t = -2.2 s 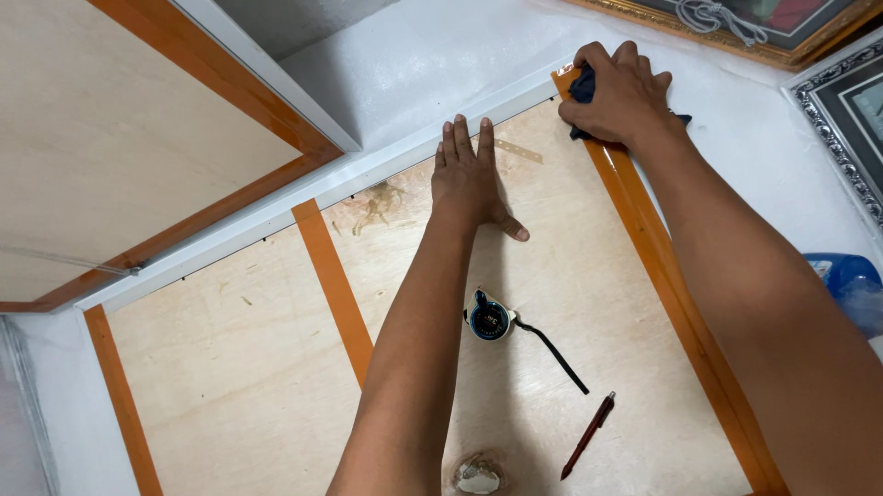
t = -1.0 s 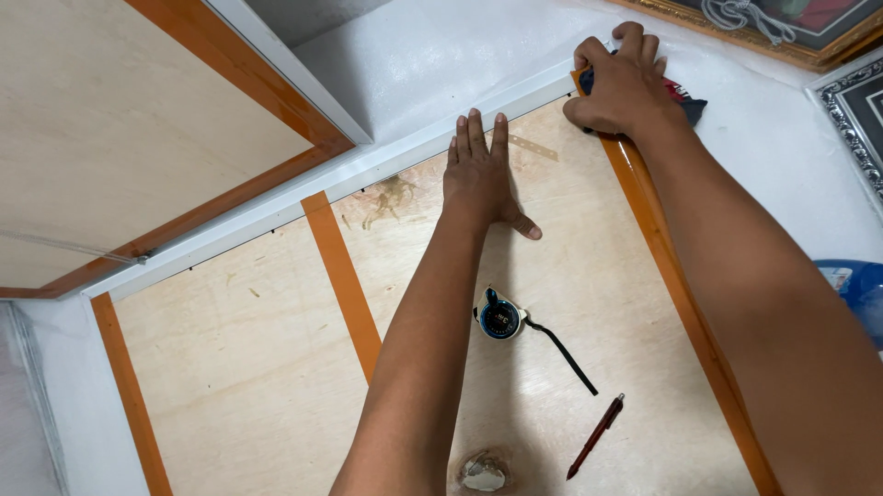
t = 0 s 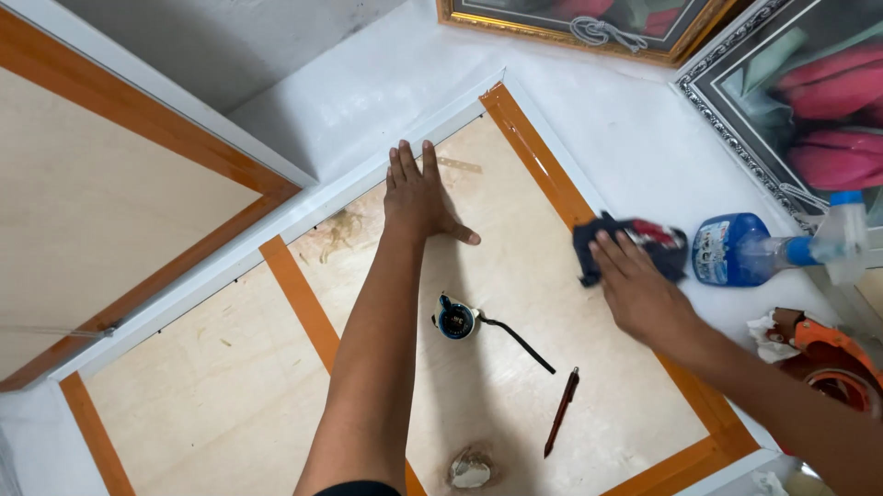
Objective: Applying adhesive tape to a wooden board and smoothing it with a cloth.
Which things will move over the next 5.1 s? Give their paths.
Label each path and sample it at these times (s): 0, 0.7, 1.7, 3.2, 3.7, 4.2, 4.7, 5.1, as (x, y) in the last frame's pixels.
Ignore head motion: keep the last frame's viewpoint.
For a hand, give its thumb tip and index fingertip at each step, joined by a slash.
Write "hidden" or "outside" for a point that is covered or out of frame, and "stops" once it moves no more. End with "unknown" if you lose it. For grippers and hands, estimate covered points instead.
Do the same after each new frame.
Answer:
dark navy cloth with red print: (635, 245) (531, 100) (756, 401) (569, 228) (541, 197) (708, 429) outside outside
left hand: (482, 244)/(423, 144) (483, 249)/(424, 149) (488, 246)/(437, 148) (412, 460)/(366, 411) (416, 465)/(370, 414) (408, 478)/(370, 424) outside/(347, 492) outside/(308, 464)
right hand: (606, 283)/(592, 246) (492, 126)/(488, 95) (696, 412)/(680, 374) (550, 225)/(542, 192) (545, 199)/(531, 173) (717, 435)/(692, 385) outside outside

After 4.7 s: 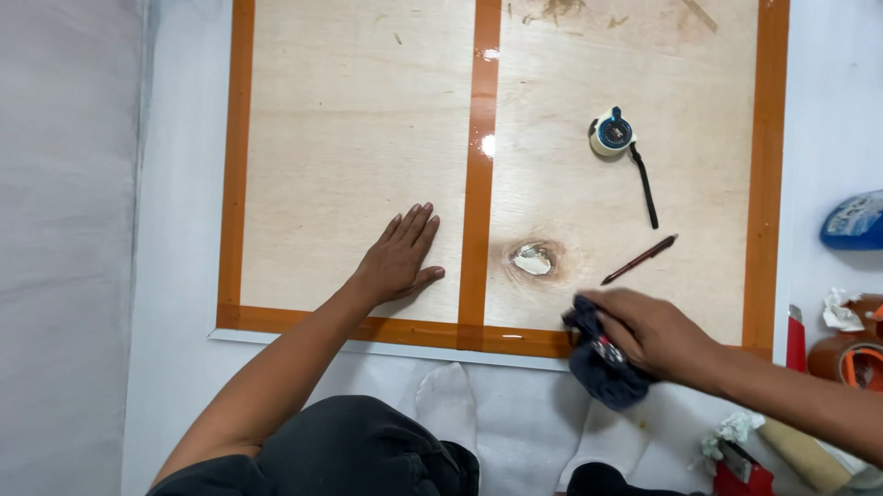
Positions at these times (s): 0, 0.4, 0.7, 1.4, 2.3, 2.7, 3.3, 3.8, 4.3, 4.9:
dark navy cloth with red print: (603, 353) (452, 231) (457, 73) (456, 53) (862, 263) stops
round tape measure with black strap: (613, 134) (613, 134) (613, 134) (613, 134) (613, 134) (603, 89) (836, 139) (857, 157) stops
dark red pen: (640, 259) (640, 259) (640, 259) (640, 259) (640, 259) (640, 259) (640, 259) (640, 259) (640, 259) (668, 211)
left hand: (445, 272)/(437, 218) (440, 221)/(425, 173) (438, 145)/(423, 111) (444, 148)/(426, 112) (447, 182)/(430, 140) (456, 234)/(447, 189) (478, 235)/(476, 190) (463, 241)/(458, 198) (465, 238)/(467, 195) (463, 236)/(464, 192)
right hand: (600, 318)/(581, 293) (468, 290)/(445, 267) (461, 145)/(451, 111) (485, 140)/(463, 115) (763, 197)/(764, 204) (577, 102)/(620, 84) (819, 130)/(859, 144) (847, 181)/outside outside (684, 217)/(683, 211)

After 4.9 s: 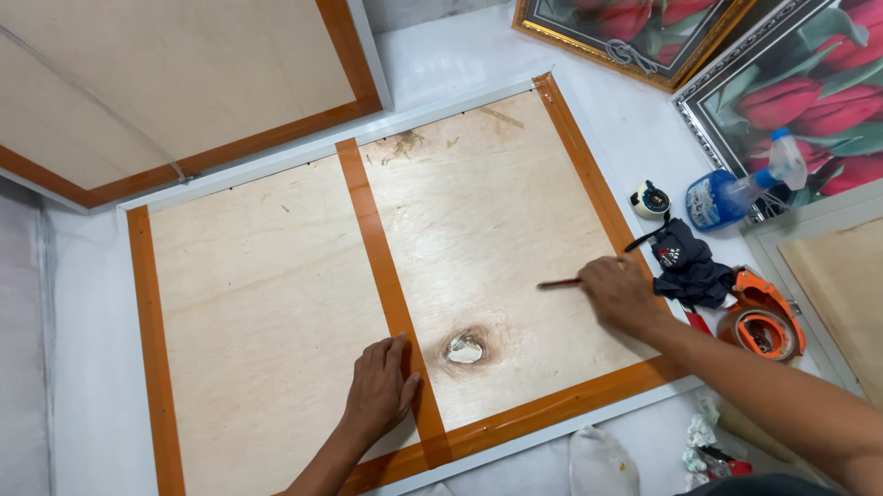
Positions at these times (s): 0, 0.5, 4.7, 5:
white-framed plywood board with orange tape: (388, 287) (388, 287) (217, 213) (211, 206)
dark red pen: (568, 282) (665, 217) hidden hidden
left hand: (417, 374)/(401, 334) (417, 372)/(402, 334) (172, 370)/(183, 363) (179, 359)/(201, 361)
right hand: (582, 282)/(579, 278) (668, 251)/(660, 224) (275, 42)/(297, 24) (278, 17)/(296, 6)

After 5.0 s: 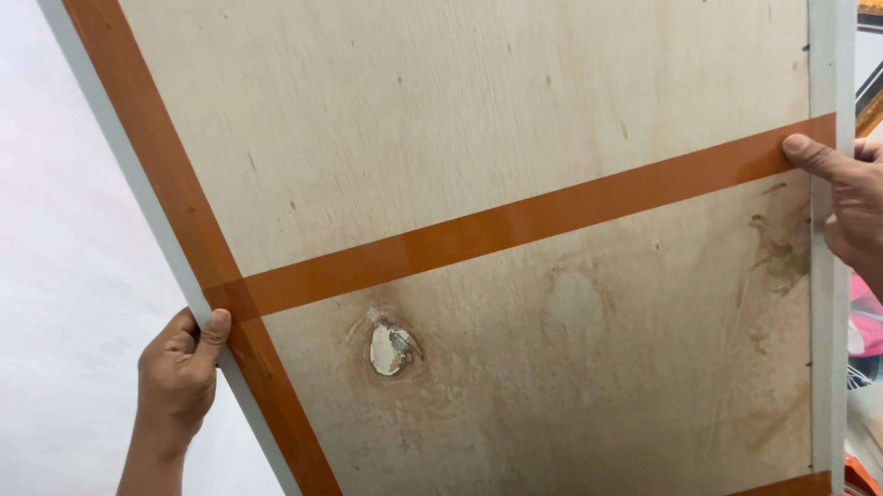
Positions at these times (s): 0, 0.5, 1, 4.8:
white-framed plywood board with orange tape: (531, 219) (512, 216) (527, 253) outside
left hand: (221, 313)/(230, 333) (237, 307)/(247, 329) (236, 260)/(231, 301) (473, 349)/(448, 325)
right hand: (804, 142)/(817, 150) (770, 132)/(783, 145) (823, 265)/(838, 269) unknown

